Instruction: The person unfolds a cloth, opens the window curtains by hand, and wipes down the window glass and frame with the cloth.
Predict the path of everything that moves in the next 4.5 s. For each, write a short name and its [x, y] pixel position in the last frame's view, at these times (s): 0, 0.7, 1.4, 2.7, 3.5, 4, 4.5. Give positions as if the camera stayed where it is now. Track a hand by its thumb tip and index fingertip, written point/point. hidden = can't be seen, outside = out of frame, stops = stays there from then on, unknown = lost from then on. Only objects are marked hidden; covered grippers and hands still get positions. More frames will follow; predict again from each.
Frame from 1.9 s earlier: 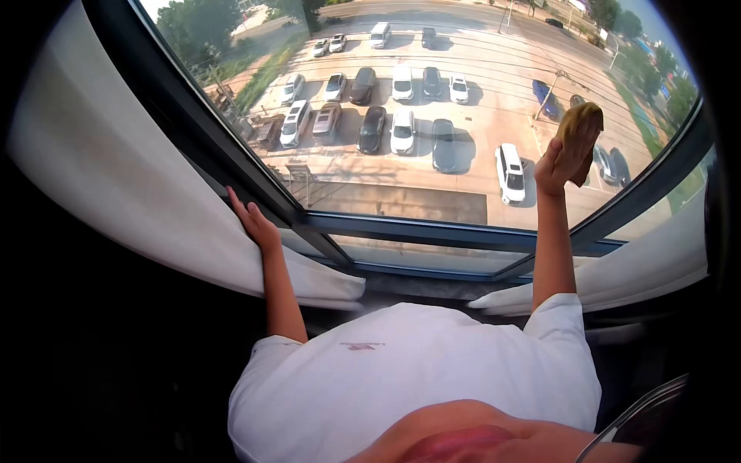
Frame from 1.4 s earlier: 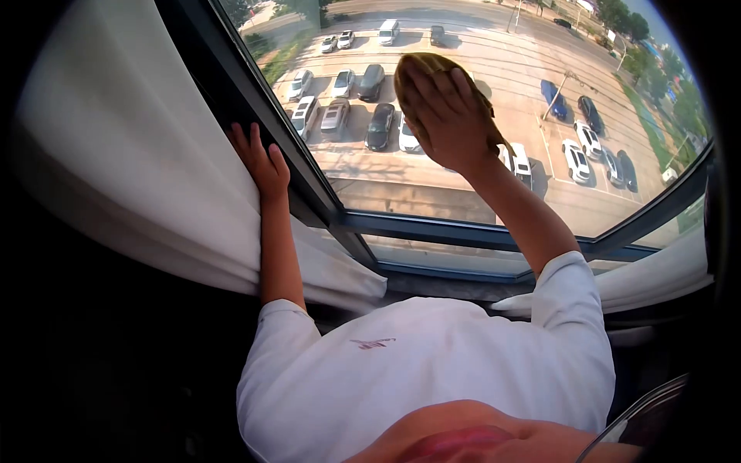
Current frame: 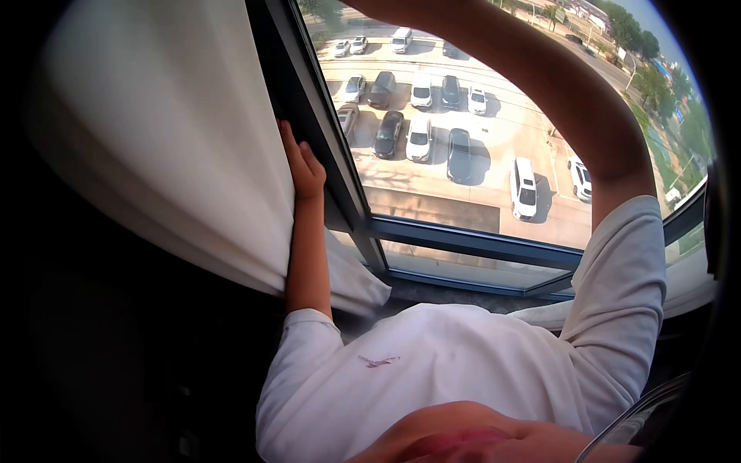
olive-yellow cleaning cloth: hidden [411, 190] [581, 183] [636, 226] [451, 161] [388, 195] [398, 210]
white curtain: hidden [169, 134] [181, 136] [195, 135] [184, 131] [182, 131] [174, 128]

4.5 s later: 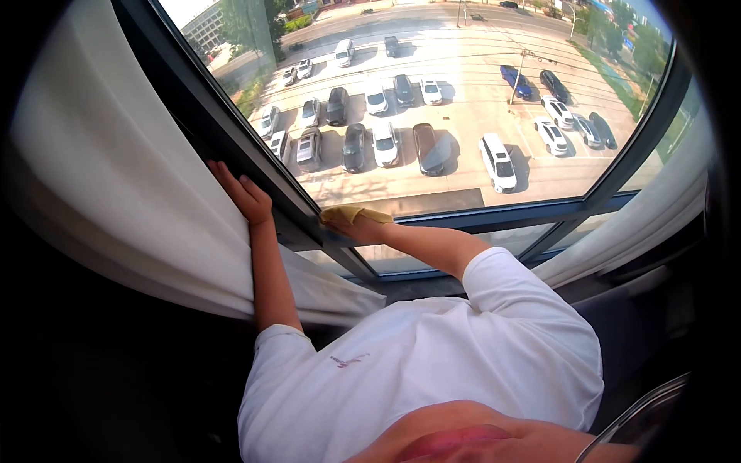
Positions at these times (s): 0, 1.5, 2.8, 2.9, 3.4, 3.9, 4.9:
olive-yellow cleaning cloth: [352, 215] [522, 174] [572, 196] [573, 196] [571, 200] [551, 204] [521, 187]
white curtain: [133, 191] [146, 181] stops
right hand: [338, 231]/[325, 226] [510, 175]/[528, 160] [583, 186]/[584, 180] [583, 186]/[584, 180] [579, 187]/[580, 182] [563, 193]/[563, 187] [505, 185]/[524, 181]

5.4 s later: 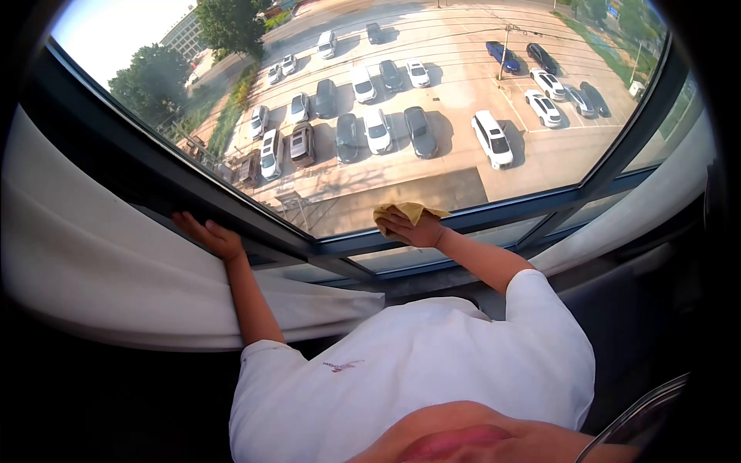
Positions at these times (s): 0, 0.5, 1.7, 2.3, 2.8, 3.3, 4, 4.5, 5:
olive-yellow cleaning cloth: [405, 216] [349, 238] [474, 216] [543, 203] [568, 197] [596, 157] [657, 56] [650, 40] [654, 53]
white curtain: [113, 257] [101, 255] [105, 258] [121, 254] [212, 257] stops
left hand: [205, 222]/[184, 210] [206, 221]/[184, 209] [211, 224]/[187, 216] [300, 232]/[273, 220] [366, 240]/[345, 222] [442, 220]/[442, 202] unknown
right hand: [394, 234]/[380, 220] [343, 260]/[329, 252] [470, 234]/[455, 222] [539, 222]/[531, 205] [562, 214]/[562, 193] [583, 168]/[590, 144] unknown

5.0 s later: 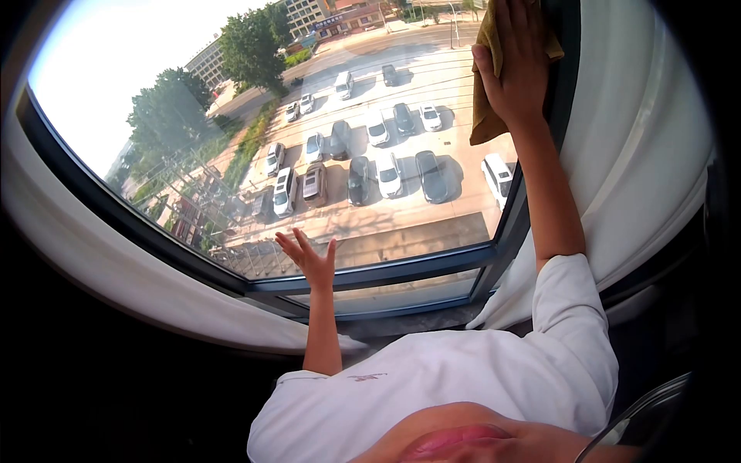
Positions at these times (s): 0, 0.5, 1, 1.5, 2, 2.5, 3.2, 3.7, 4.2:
olive-yellow cleaning cloth: [500, 75] [504, 68] [483, 65] [426, 81] [354, 186] [294, 218] [253, 220] hidden hidden
white curtain: [127, 273] [127, 273] [127, 273] [127, 273] [210, 277] [201, 289] [193, 300] [193, 292] [193, 284]
right hand: [478, 42]/outside [479, 41]/outside [455, 43]/outside [398, 54]/[435, 3] [319, 151]/[329, 111] [248, 197]/[232, 171] [247, 228]/[225, 224] unknown

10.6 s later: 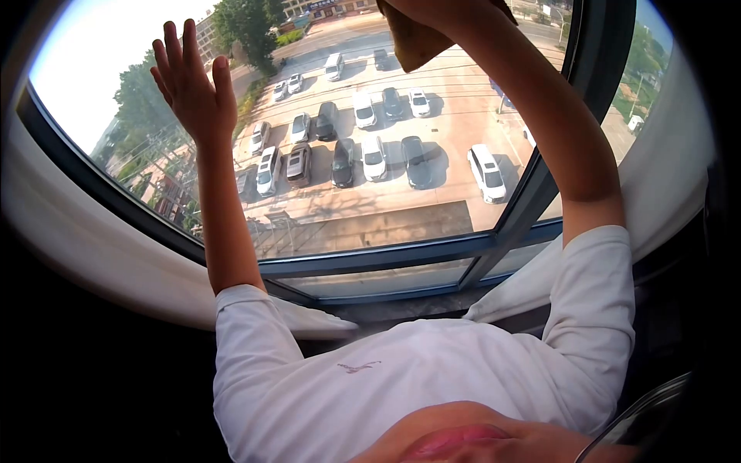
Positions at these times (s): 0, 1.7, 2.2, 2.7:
olive-yellow cleaning cloth: [424, 32] [460, 33] [355, 74] [258, 26]
left hand: [224, 56]/[194, 18] [240, 56]/[198, 22] [177, 184]/[155, 157] [196, 211]/[172, 194]
right hand: outside outside [326, 24]/[260, 7] outside

